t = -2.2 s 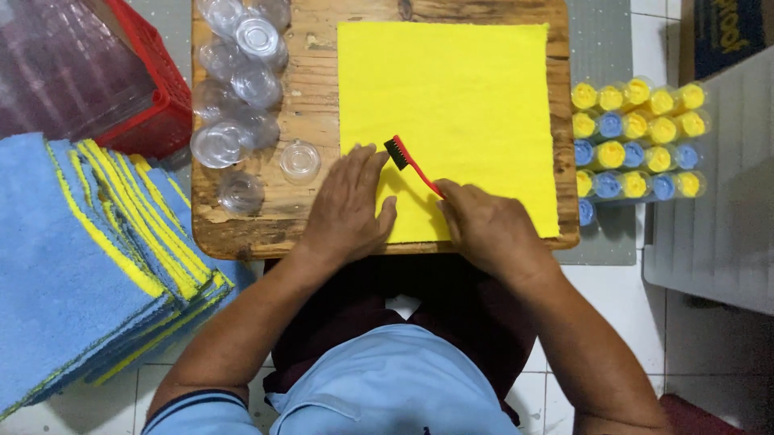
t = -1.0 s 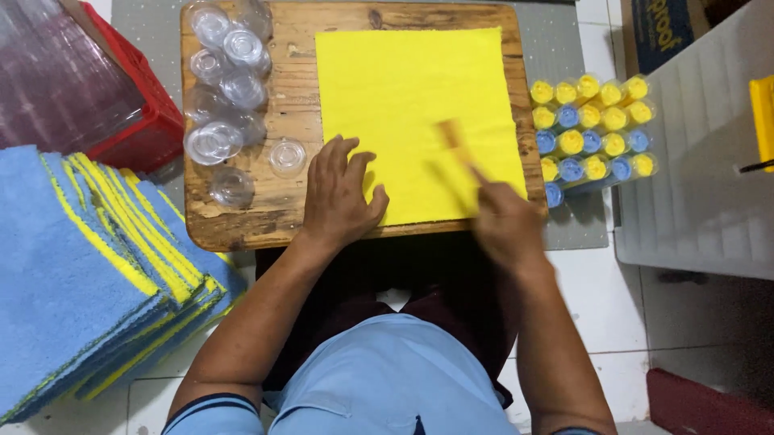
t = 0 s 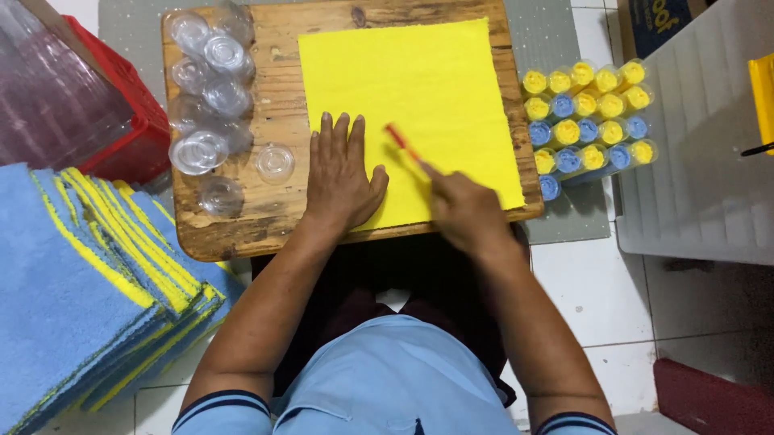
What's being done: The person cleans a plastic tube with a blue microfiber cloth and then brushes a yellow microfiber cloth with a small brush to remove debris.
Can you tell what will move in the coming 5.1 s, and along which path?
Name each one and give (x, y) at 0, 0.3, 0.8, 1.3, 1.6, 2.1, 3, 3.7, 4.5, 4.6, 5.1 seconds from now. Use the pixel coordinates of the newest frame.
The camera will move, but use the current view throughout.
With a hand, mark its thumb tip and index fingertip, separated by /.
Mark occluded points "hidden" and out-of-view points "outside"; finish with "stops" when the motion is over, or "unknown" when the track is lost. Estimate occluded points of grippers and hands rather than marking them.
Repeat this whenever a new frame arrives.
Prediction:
small red brush: (415, 156) (441, 157) (455, 140) (492, 140) (511, 117) (446, 135) (442, 120) (385, 120) (400, 106) (390, 110) (527, 83)
left hand: (380, 172)/(361, 121) (380, 171)/(354, 127) (382, 160)/(360, 112) (379, 158)/(353, 116) (381, 159)/(354, 110) (379, 149)/(349, 106) (386, 137)/(349, 92) (388, 139)/(352, 92) (392, 126)/(352, 66) (393, 133)/(354, 81) (391, 130)/(354, 80)
right hand: (435, 192)/(425, 185) (461, 185)/(442, 161) (474, 180)/(463, 163) (509, 174)/(496, 157) (520, 157)/(509, 139) (462, 165)/(447, 150) (462, 153)/(445, 136) (411, 152)/(391, 132) (425, 138)/(404, 110) (415, 138)/(392, 117) (537, 120)/(530, 87)

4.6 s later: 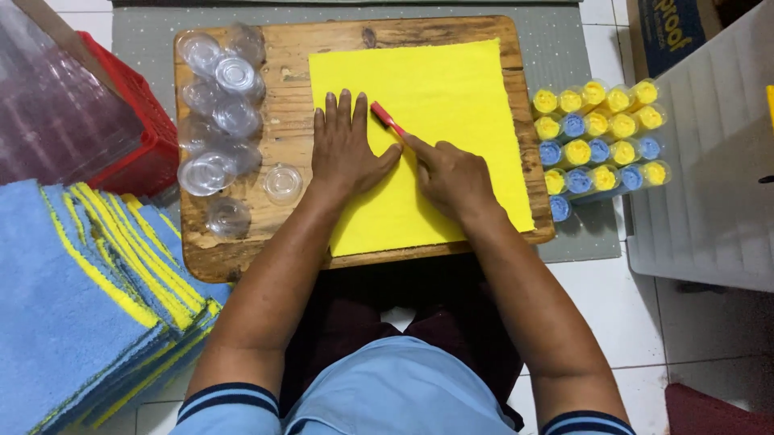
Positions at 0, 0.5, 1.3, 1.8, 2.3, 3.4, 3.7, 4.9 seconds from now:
small red brush: (399, 130) (539, 106) (536, 105) (419, 114) (494, 88) (395, 101) (482, 94) (493, 60)
left hand: (401, 153)/(363, 100) (400, 150)/(363, 100) (398, 138)/(358, 82) (401, 143)/(359, 89) (400, 135)/(359, 72) (401, 120)/(356, 67) stops
right hand: (423, 159)/(401, 137) (548, 143)/(542, 110) (551, 137)/(540, 110) (442, 145)/(426, 135) (512, 127)/(501, 95) (413, 133)/(401, 108) (499, 118)/(483, 101) (512, 101)/(496, 66)

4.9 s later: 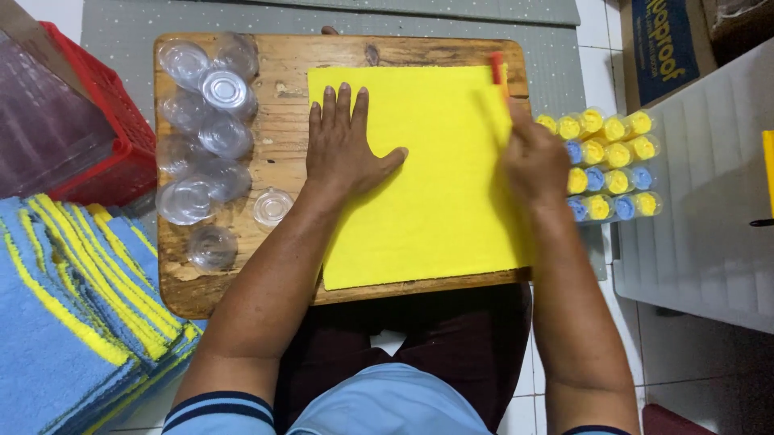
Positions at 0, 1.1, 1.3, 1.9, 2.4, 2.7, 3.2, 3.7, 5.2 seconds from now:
small red brush: (503, 89) (400, 103) (457, 94) (467, 99) (506, 116) (541, 127) (446, 271) (543, 257) (385, 160)
left hand: (403, 150)/(361, 88) (408, 151)/(363, 97) (407, 151)/(362, 96) (408, 150)/(363, 96) (409, 151)/(363, 96) (404, 144)/(363, 87) (388, 254)/(387, 216) (402, 274)/(399, 239) (400, 306)/(387, 265)
right hand: (520, 133)/(506, 96) (426, 140)/(406, 115) (477, 128)/(456, 104) (487, 133)/(470, 105) (520, 153)/(509, 123) (552, 169)/(546, 134) (466, 305)/(450, 279) (544, 294)/(541, 265) (408, 160)/(394, 152)

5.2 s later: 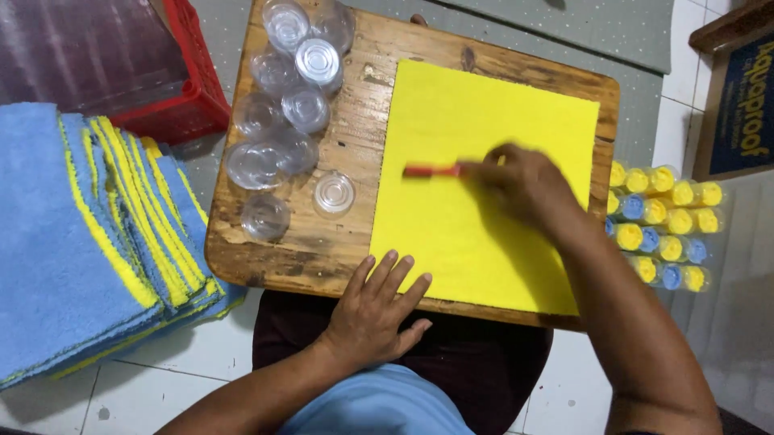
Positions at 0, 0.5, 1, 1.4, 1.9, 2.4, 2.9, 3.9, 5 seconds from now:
small red brush: (450, 172) (434, 169) (472, 63) (477, 212) (493, 45) (370, 160) (350, 193) (374, 219) (374, 219)
yellow microfiber cloth: (483, 185) (483, 185) (483, 185) (483, 185) (483, 185) (483, 185) (483, 185) (485, 190) (666, 329)
left hand: (428, 322)/(428, 279) (426, 320)/(427, 275) (423, 317)/(426, 277) (425, 318)/(429, 276) (424, 315)/(429, 276) (420, 319)/(428, 281) (412, 328)/(402, 308) (398, 278)/(399, 271) (600, 255)/(589, 224)
right hand: (474, 177)/(460, 165) (464, 173)/(445, 170) (485, 75)/(480, 56) (507, 218)/(483, 203) (513, 74)/(505, 48) (405, 182)/(385, 162) (363, 218)/(359, 192) (551, 311)/(554, 303) unknown

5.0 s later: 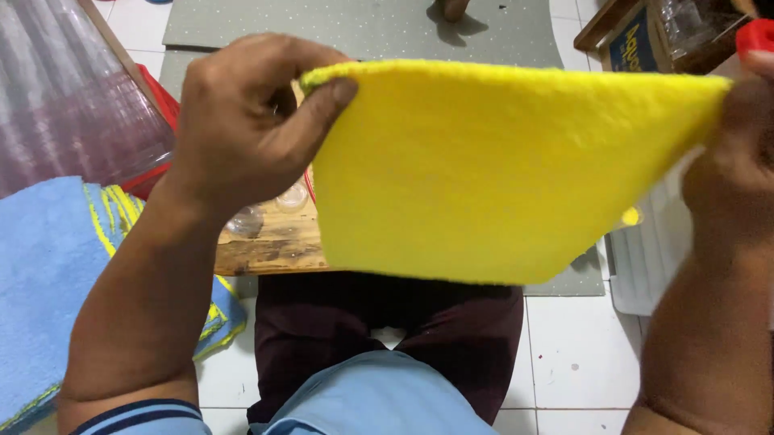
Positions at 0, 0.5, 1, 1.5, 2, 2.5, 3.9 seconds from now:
small red brush: (310, 184) (310, 184) (310, 184) (287, 171) (305, 158) (367, 235) (489, 242)
yellow microfiber cloth: (478, 169) (424, 187) (422, 173) (415, 166) stops
left hand: (347, 83)/(347, 76) (354, 102)/(345, 99) (356, 95)/(346, 77) (361, 273)/(353, 263) (341, 267)/(332, 259) (344, 263)/(338, 251) (356, 261)/(352, 248)

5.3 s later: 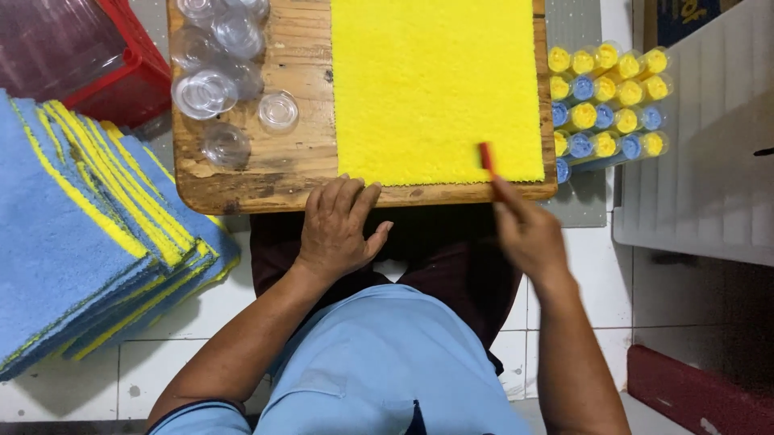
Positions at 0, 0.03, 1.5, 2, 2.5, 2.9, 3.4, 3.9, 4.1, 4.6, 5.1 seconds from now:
small red brush: (495, 179) (511, 180) (401, 164) (559, 166) (393, 179) (388, 115) (385, 77) (383, 61) outside (398, 111) (402, 58)
left hand: (388, 224)/(378, 188) (388, 224)/(378, 188) (391, 204)/(370, 162) (389, 202)/(365, 163) (393, 230)/(374, 188) (389, 225)/(372, 181) (390, 220)/(371, 180) (391, 216)/(376, 178) (390, 216)/(377, 179) (406, 219)/(389, 179) (406, 217)/(391, 176)
right hand: (498, 210)/(492, 176) (513, 210)/(509, 177) (423, 194)/(409, 164) (560, 193)/(562, 164) (418, 188)/(404, 176) (419, 118)/(393, 111) (408, 87)/(392, 73) (406, 67)/(391, 53) outside (426, 107)/(405, 95) (425, 63)/(408, 50)

